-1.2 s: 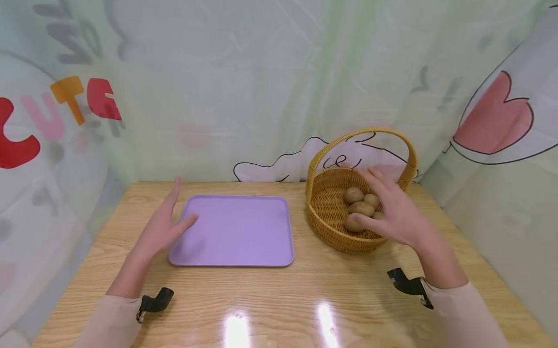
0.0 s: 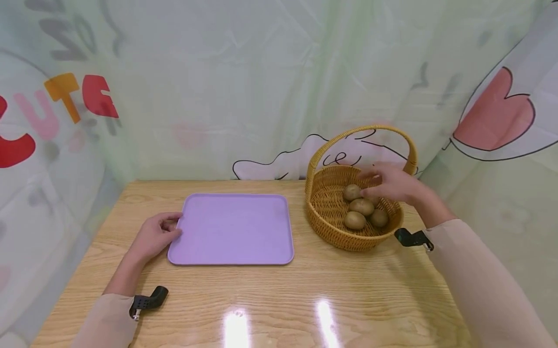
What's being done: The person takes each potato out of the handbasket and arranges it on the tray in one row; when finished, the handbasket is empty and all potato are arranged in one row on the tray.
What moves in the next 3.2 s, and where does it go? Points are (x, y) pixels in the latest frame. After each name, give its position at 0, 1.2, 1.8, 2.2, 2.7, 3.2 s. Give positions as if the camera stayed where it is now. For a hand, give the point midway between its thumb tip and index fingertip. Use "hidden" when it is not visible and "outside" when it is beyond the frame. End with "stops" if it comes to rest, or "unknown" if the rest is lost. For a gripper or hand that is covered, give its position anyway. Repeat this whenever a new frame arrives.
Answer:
brown potato: (361, 207) (356, 211) (349, 212) (346, 213) (347, 196) (344, 193)
right hand: (374, 185) (366, 205) (359, 210) (354, 213) (356, 193) (352, 187)

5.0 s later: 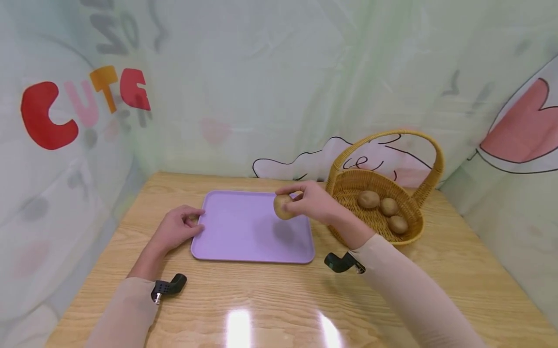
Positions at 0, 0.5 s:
brown potato: (284, 206) (269, 202)
right hand: (293, 201) (278, 196)

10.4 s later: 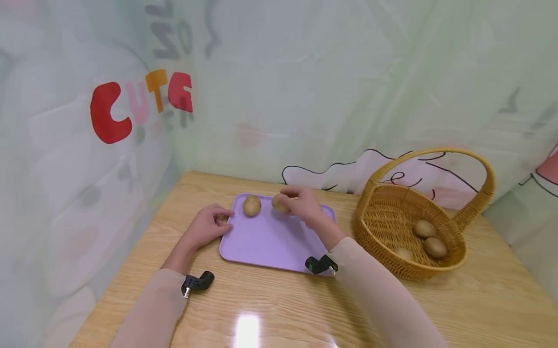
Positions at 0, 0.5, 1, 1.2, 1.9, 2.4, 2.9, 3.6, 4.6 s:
brown potato: (281, 203) (271, 205) (270, 206) (268, 206) stops
right hand: (291, 194) (281, 195) (283, 201) (283, 201) (280, 202) (287, 201) (302, 203) (335, 218) (427, 200)

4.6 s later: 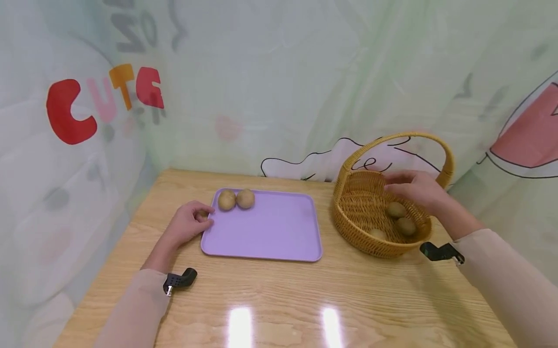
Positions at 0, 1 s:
right hand: (396, 184) (400, 205)

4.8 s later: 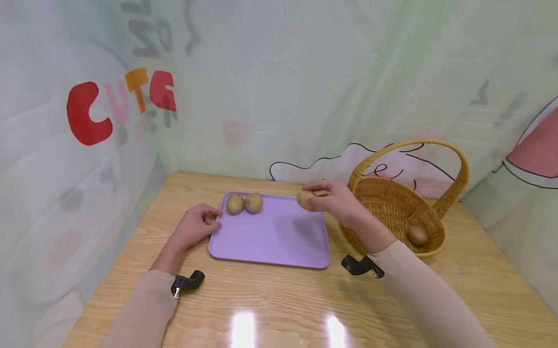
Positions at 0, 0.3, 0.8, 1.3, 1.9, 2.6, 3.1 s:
small brown potato: (307, 199) (297, 196) (284, 202) (274, 203) stops
right hand: (316, 195) (307, 191) (294, 197) (285, 198) (284, 198) (285, 198) (295, 195)

